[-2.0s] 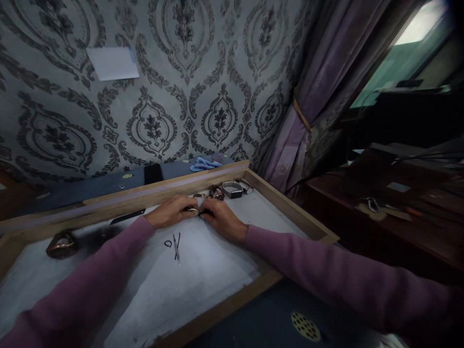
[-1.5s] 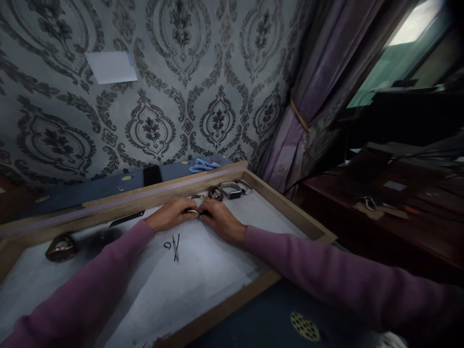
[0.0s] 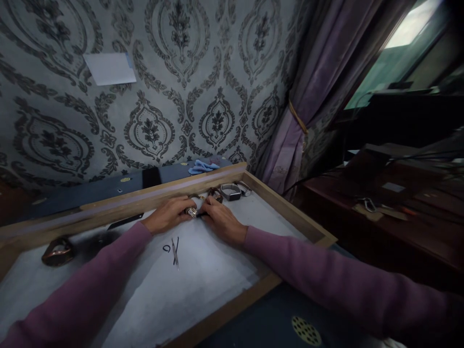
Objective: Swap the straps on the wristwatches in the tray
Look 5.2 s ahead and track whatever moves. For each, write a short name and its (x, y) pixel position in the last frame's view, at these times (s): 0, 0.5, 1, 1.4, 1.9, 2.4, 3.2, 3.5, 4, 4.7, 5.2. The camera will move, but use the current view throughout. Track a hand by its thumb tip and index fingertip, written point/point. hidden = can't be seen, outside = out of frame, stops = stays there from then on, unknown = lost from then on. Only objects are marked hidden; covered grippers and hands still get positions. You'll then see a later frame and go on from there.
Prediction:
small gold watch with black strap: (194, 212) (191, 210) (190, 209) (190, 209) (190, 209) (186, 209) stops
left hand: (192, 215)/(195, 214) (190, 212)/(193, 213) (188, 210)/(191, 213) (188, 211)/(191, 212) (190, 211)/(192, 213) (186, 211)/(188, 213) (183, 209)/(187, 208) (182, 209)/(187, 209) (183, 209)/(187, 211) (184, 207)/(187, 206) (181, 207)/(185, 207)
right hand: (204, 216)/(199, 216) (201, 215)/(196, 216) (200, 214)/(196, 215) (200, 214)/(195, 215) (199, 213)/(194, 215) (196, 213)/(190, 215) stops

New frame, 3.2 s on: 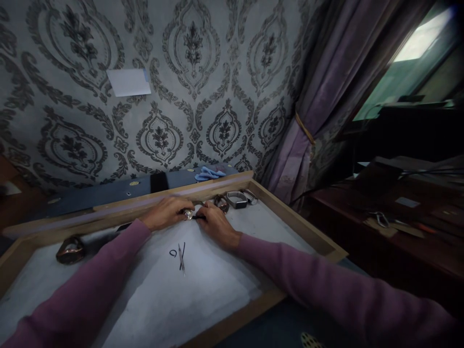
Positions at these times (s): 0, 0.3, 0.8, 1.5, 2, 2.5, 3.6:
left hand: (190, 215)/(194, 214) (189, 215)/(193, 215) (190, 214)/(193, 217) (191, 213)/(194, 212) (188, 213)/(192, 213) (185, 213)/(190, 212) (171, 293)/(167, 305)

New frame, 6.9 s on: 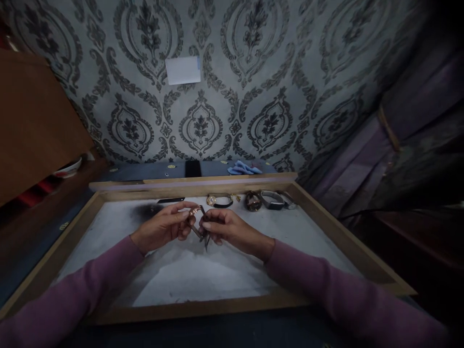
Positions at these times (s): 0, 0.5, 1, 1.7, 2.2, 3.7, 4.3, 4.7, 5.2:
rose-gold watch with brown leather strap: (197, 219) (204, 216) (207, 210) (200, 219) (203, 221) (199, 227) (201, 228) (199, 229) (193, 236)
left hand: (192, 215)/(198, 210) (204, 231)/(206, 227) (206, 205)/(201, 214) (195, 207)/(195, 217) (198, 214)/(201, 210) (201, 219)/(200, 215) (197, 216)/(201, 215) (200, 219)/(198, 219) (198, 226)/(199, 224)
right hand: (200, 225)/(199, 226) (207, 213)/(206, 215) (214, 202)/(219, 217) (205, 223)/(200, 216) (206, 224)/(202, 220) (201, 224)/(195, 221) (200, 223)/(199, 220) (200, 222)/(203, 225) (202, 218)/(202, 224)

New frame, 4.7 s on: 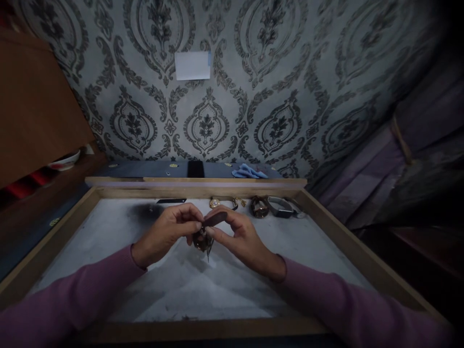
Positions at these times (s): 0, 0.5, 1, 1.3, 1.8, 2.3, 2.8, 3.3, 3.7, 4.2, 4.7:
rose-gold watch with brown leather strap: (204, 236) (197, 244) (203, 236) (205, 238) (206, 236) (207, 236) (214, 238) (217, 226) (210, 233) (191, 240) (189, 239)
left hand: (205, 225)/(203, 224) (203, 232)/(203, 229) (207, 226)/(201, 226) (207, 225)/(202, 226) (206, 227)/(205, 225) (206, 227)/(209, 219) (213, 239)/(205, 224) (202, 233)/(210, 236) (213, 231)/(215, 244) (202, 210)/(201, 227) (202, 209)/(200, 223)
right hand: (206, 227)/(208, 231) (208, 223)/(207, 230) (204, 234)/(205, 231) (211, 231)/(206, 232) (211, 228)/(206, 229) (212, 223)/(205, 215) (220, 207)/(223, 201) (230, 197)/(234, 193) (213, 217)/(216, 213) (227, 215)/(223, 205) (227, 211)/(221, 204)

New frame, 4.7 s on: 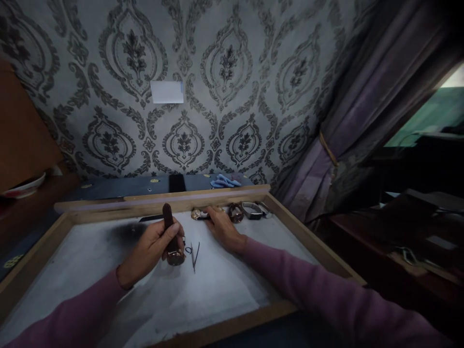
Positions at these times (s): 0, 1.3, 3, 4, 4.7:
rose-gold watch with brown leather strap: (174, 253) (176, 257) (186, 236) (177, 232) (178, 232)
right hand: (208, 221)/(202, 215) (208, 220)/(205, 220) (190, 235)/(186, 247) (210, 206)/(208, 212) (215, 194)/(209, 202)

